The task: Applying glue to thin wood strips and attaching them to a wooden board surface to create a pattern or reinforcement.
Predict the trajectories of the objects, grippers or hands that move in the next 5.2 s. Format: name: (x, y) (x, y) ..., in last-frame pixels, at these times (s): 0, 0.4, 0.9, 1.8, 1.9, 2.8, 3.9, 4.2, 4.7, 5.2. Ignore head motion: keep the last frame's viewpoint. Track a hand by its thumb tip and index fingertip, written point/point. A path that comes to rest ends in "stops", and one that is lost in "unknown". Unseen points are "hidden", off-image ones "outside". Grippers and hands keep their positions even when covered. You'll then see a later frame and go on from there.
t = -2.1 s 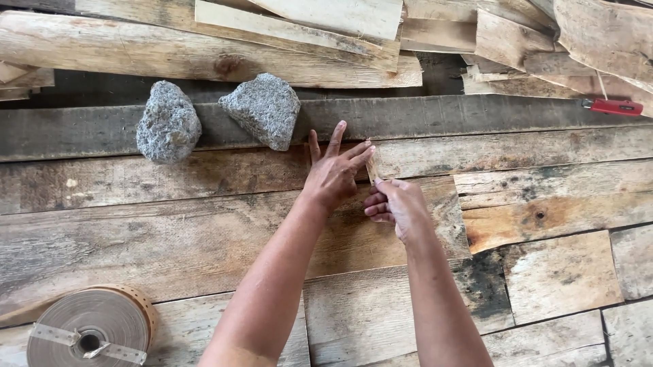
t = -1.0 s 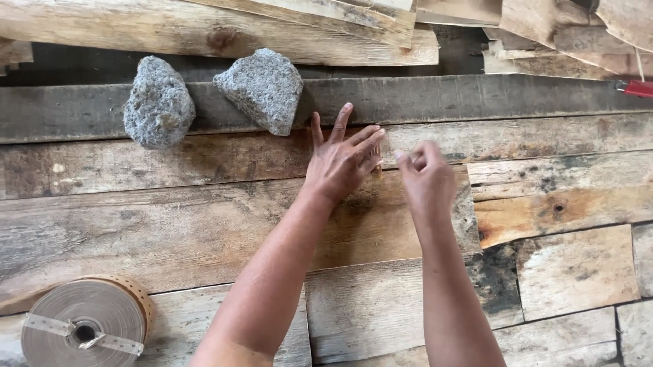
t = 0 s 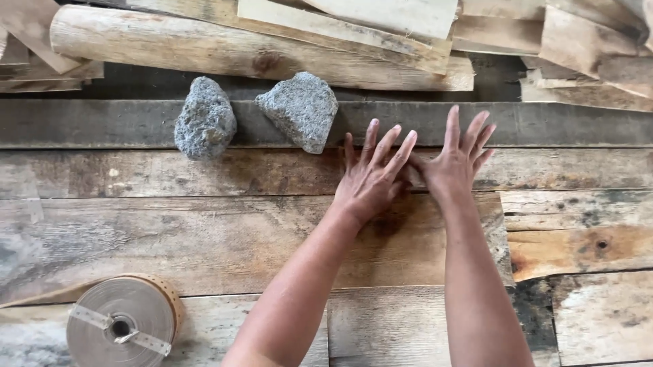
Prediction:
roll of brown perforated tape: (122, 326) (122, 326) (122, 326) (122, 326) (122, 326) outside outside outside outside outside
left hand: (405, 186)/(411, 137) (393, 173)/(410, 147) (397, 171)/(408, 141) outside outside outside outside outside outside outside
right hand: (406, 151)/(459, 109) (403, 185)/(441, 129) (393, 207)/(428, 145) (195, 366)/(172, 349) (141, 362)/(119, 336) outside outside outside outside (430, 355)/(428, 325)

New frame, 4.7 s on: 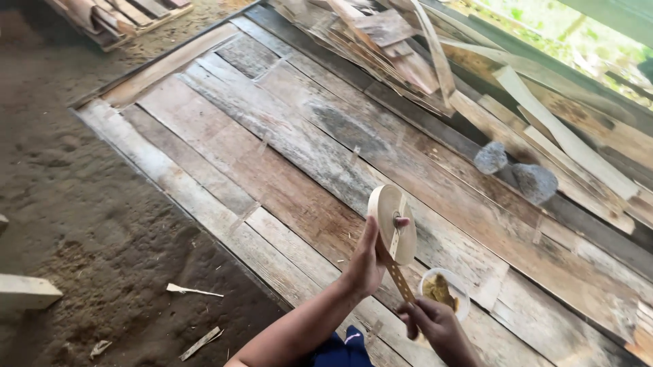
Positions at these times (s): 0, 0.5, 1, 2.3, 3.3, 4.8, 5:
roll of brown perforated tape: (393, 224) (350, 200) (387, 212) (383, 211) (349, 178) (333, 190) (333, 190)
long strip of perforated tape: hidden hidden hidden hidden (532, 358) outside (483, 366)
left hand: (373, 221)/(389, 205) (319, 196)/(342, 187) (365, 211)/(382, 197) (369, 215)/(384, 198) (363, 184)/(356, 169) (417, 303)/(417, 316) (429, 292)/(431, 305)
right hand: (409, 307)/(398, 314) (596, 354)/(595, 342) (402, 274)/(403, 270) (410, 290)/(397, 295) (431, 302)/(423, 297) (420, 332)/(422, 291) (417, 333)/(419, 295)

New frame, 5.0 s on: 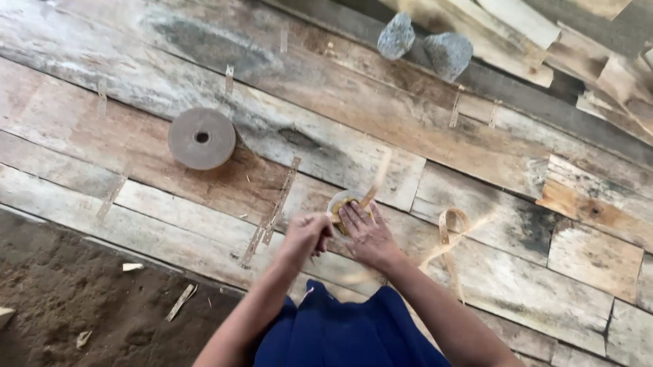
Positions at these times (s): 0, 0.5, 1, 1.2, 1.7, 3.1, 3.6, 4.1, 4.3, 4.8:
long strip of perforated tape: (398, 267) (310, 254) (330, 281) (375, 248) (439, 279) (412, 240) (470, 230) (434, 230) (428, 230) (402, 224)
left hand: (327, 220)/(330, 234) (172, 246)/(214, 238) (207, 165)/(233, 144) (355, 246)/(379, 235) (341, 273)/(350, 258) (447, 166)/(457, 154) (482, 216)/(480, 212) (430, 191)/(437, 192) (437, 176)/(440, 176) (413, 159)/(410, 154)
right hand: (347, 244)/(342, 209) (311, 229)/(303, 194) (364, 317)/(360, 317) (423, 239)/(379, 220) (635, 267)/(647, 251) (437, 312)/(420, 298) (457, 248)/(464, 232) (433, 246)/(422, 248) (431, 249)/(415, 249) (408, 218)/(398, 218)

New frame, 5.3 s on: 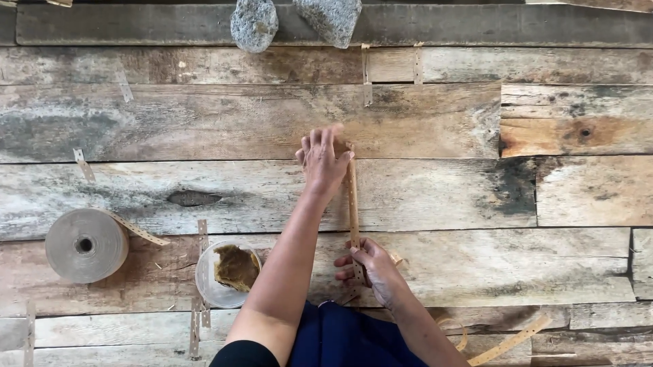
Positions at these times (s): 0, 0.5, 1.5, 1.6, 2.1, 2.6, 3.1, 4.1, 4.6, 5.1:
long strip of perforated tape: (356, 245) (359, 248) (360, 236) (361, 235) (364, 236) (365, 239) (392, 260) (380, 250) (376, 236) (368, 273)
left hand: (350, 153)/(342, 132) (357, 158)/(358, 148) (363, 191)/(366, 171) (365, 197)/(366, 171) (366, 209)/(372, 187) (370, 218)/(373, 186) (369, 234)/(374, 185) (372, 242)/(362, 180) (371, 243)/(363, 180) (370, 251)/(363, 182)
right hand: (352, 247)/(346, 245) (357, 236)/(349, 247) (358, 230)/(351, 242) (358, 230)/(352, 241) (356, 231)/(351, 240) (364, 237)/(361, 245) (367, 234)/(364, 243) (359, 162)/(401, 141) (355, 134)/(401, 113) (356, 217)/(389, 181)

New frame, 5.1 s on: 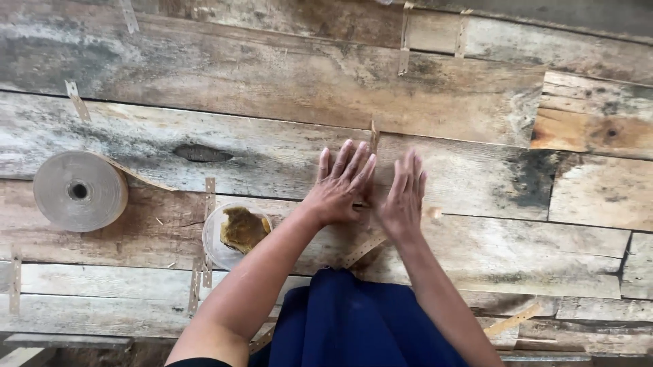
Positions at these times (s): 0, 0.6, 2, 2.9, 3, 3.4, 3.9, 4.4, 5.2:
long strip of perforated tape: (367, 248) (377, 265) outside (472, 331) (478, 308) (442, 276) (432, 273) (369, 309) outside
left hand: (367, 225)/(371, 154) (410, 136)/(405, 100) (519, 366)/(520, 322) (445, 334)/(445, 329) (447, 322)/(447, 314) (440, 302)/(434, 280) (445, 277)/(433, 236) (446, 296)/(452, 262) outside
right hand: (358, 189)/(397, 157) (449, 267)/(452, 250) outside outside outside (618, 187)/(623, 183) (598, 221)/(593, 209) (426, 259)/(424, 233) (610, 360)/(560, 322)

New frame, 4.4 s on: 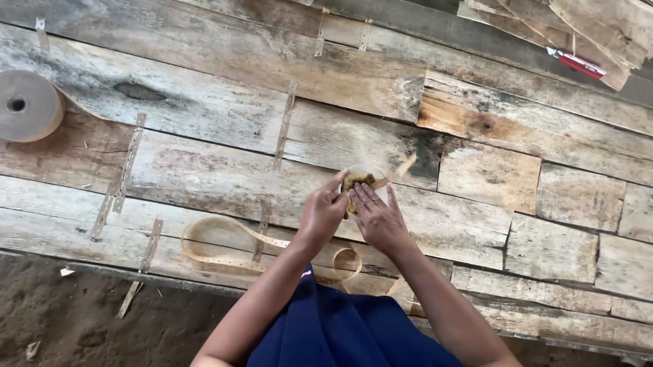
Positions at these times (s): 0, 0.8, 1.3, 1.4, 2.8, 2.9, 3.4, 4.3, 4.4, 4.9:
long strip of perforated tape: (296, 245) (352, 276) (342, 295) (346, 299) (447, 346) (448, 347) (435, 338) (387, 316) (391, 314) (346, 326)
left hand: (346, 196)/(351, 169) (367, 282)/(384, 239) (390, 290)/(394, 274) (398, 295)/(397, 274) (441, 299)/(442, 296) (437, 311)/(435, 318) (429, 294)/(436, 279) (420, 279)/(429, 270) (423, 280)/(433, 272) (414, 318)/(429, 304)
right hand: (355, 219)/(352, 193) (423, 172)/(400, 163) (516, 302)/(498, 286) (512, 324)/(494, 307) outside outside outside/(514, 358) (434, 304)/(422, 303) (435, 305)/(423, 304) (459, 307)/(446, 307)

